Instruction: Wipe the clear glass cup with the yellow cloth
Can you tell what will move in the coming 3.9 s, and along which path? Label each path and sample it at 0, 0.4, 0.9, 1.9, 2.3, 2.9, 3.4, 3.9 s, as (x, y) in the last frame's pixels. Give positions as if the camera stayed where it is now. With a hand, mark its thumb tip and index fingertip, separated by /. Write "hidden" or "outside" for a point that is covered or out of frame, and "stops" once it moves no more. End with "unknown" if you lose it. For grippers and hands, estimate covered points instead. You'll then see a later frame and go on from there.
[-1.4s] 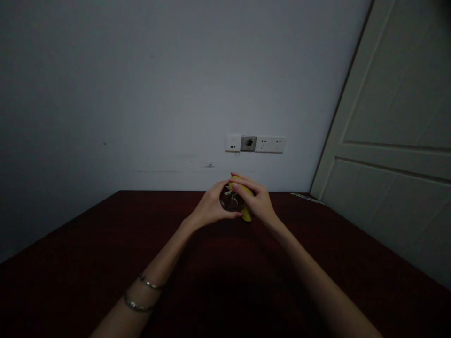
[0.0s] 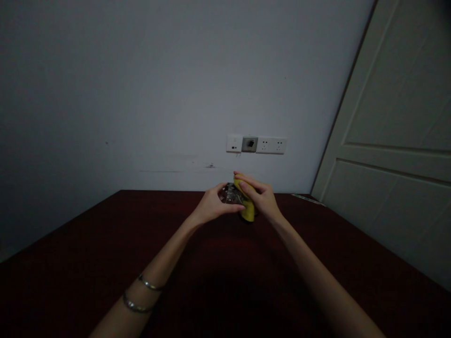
yellow cloth with black trim: (246, 202) (244, 199) (246, 202) (244, 192) (244, 192) (246, 194) (246, 200) (243, 198)
left hand: (244, 209)/(238, 188) (241, 204)/(237, 190) (238, 201)/(238, 192) (241, 208)/(233, 180) (245, 209)/(234, 180) (245, 211)/(235, 183) (245, 206)/(234, 184) (239, 194)/(238, 189)

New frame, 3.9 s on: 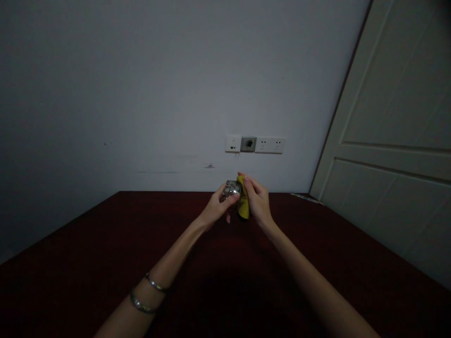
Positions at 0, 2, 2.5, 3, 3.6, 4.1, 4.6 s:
clear glass cup: (231, 192) (225, 208) hidden hidden hidden (216, 198) (218, 198)
yellow cloth with black trim: (243, 198) (225, 195) (214, 204) (217, 202) (217, 202) (217, 200) (220, 198)
left hand: (239, 194)/(238, 189) (222, 188)/(229, 208) (218, 190)/(231, 193) unknown
right hand: (245, 178)/(237, 174) (231, 200)/(219, 186) (223, 213)/(209, 196) (228, 208)/(212, 194) (224, 209)/(212, 193) (225, 208)/(212, 192) (228, 206)/(216, 189)

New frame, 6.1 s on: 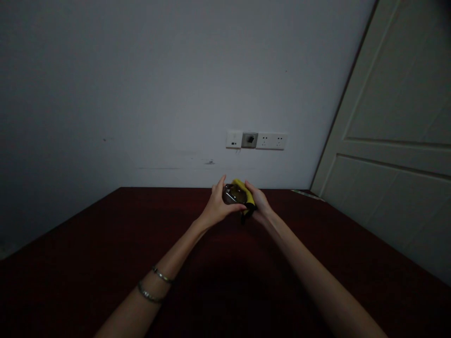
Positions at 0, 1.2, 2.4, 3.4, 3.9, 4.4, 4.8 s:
clear glass cup: (235, 195) (232, 191) (236, 193) (237, 195) (228, 194) (225, 190) (233, 195)
left hand: (245, 208)/(226, 175) (242, 204)/(224, 180) (239, 204)/(232, 184) (241, 206)/(234, 185) (233, 210)/(230, 188) (232, 205)/(224, 185) (235, 205)/(234, 189)

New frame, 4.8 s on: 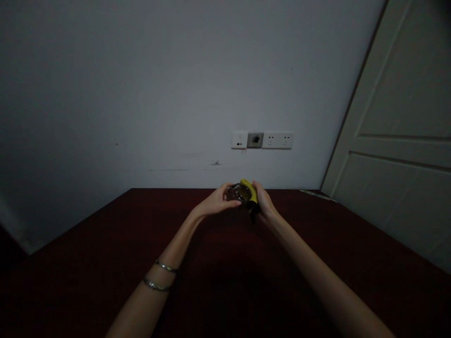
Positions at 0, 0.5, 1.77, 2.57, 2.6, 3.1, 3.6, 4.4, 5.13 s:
clear glass cup: (239, 194) (232, 191) (235, 190) (228, 190) (228, 190) (231, 191) (228, 188) (229, 185) (224, 191)
yellow cloth with black trim: (252, 196) (246, 197) (249, 193) (241, 194) (239, 193) (243, 192) (241, 191) (242, 189) (251, 182)
left hand: (241, 204)/(240, 188) (239, 201)/(228, 185) (244, 202)/(231, 181) (235, 201)/(226, 182) (234, 200)/(225, 182) (232, 200)/(226, 179) (235, 197)/(221, 178) (237, 196)/(226, 179) (214, 181)/(228, 185)
right hand: (253, 181)/(246, 188) (247, 182)/(241, 186) (251, 179)/(245, 183) (242, 176)/(234, 181) (240, 176)/(234, 180) (244, 176)/(237, 183) (241, 177)/(235, 181) (241, 176)/(236, 177) (250, 182)/(248, 170)

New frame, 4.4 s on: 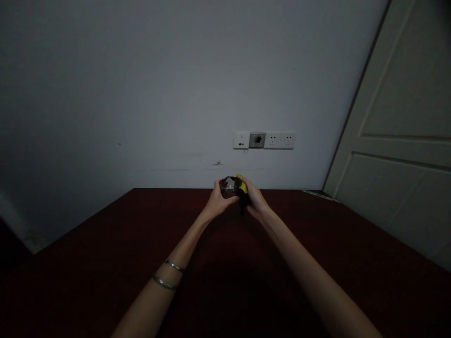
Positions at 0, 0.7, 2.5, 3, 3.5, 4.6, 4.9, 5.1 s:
clear glass cup: (230, 187) (225, 193) (220, 201) hidden hidden (220, 195) stops
yellow cloth with black trim: (243, 191) (252, 183) (233, 195) (228, 192) (222, 198) (233, 227) (233, 231) (233, 228)
left hand: (238, 197)/(227, 181) (216, 182)/(229, 187) (213, 194)/(218, 194) unknown
right hand: (242, 177)/(237, 179) (251, 183)/(249, 172) (230, 189)/(220, 182) (231, 196)/(222, 187) (228, 206)/(212, 207) (235, 222)/(225, 210) (234, 231)/(224, 222) (240, 221)/(228, 207)

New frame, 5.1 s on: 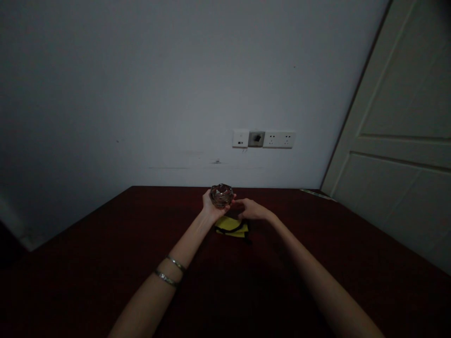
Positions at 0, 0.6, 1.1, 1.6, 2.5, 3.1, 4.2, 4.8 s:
clear glass cup: (221, 195) (226, 198) (227, 198) (238, 199) (314, 216) (314, 224) (312, 228) (312, 231)
left hand: (217, 189)/(230, 189) (222, 191)/(231, 189) (214, 185)/(231, 191) (231, 212)/(237, 190) (314, 233)/(304, 207) (316, 240)/(304, 216) (313, 244)/(303, 220) (313, 248)/(298, 217)
right hand: (239, 219)/(228, 204) (226, 212)/(230, 177) (225, 209)/(234, 177) (238, 213)/(242, 176) (320, 234)/(310, 197) (322, 241)/(311, 206) (317, 245)/(307, 211) (320, 249)/(310, 210)

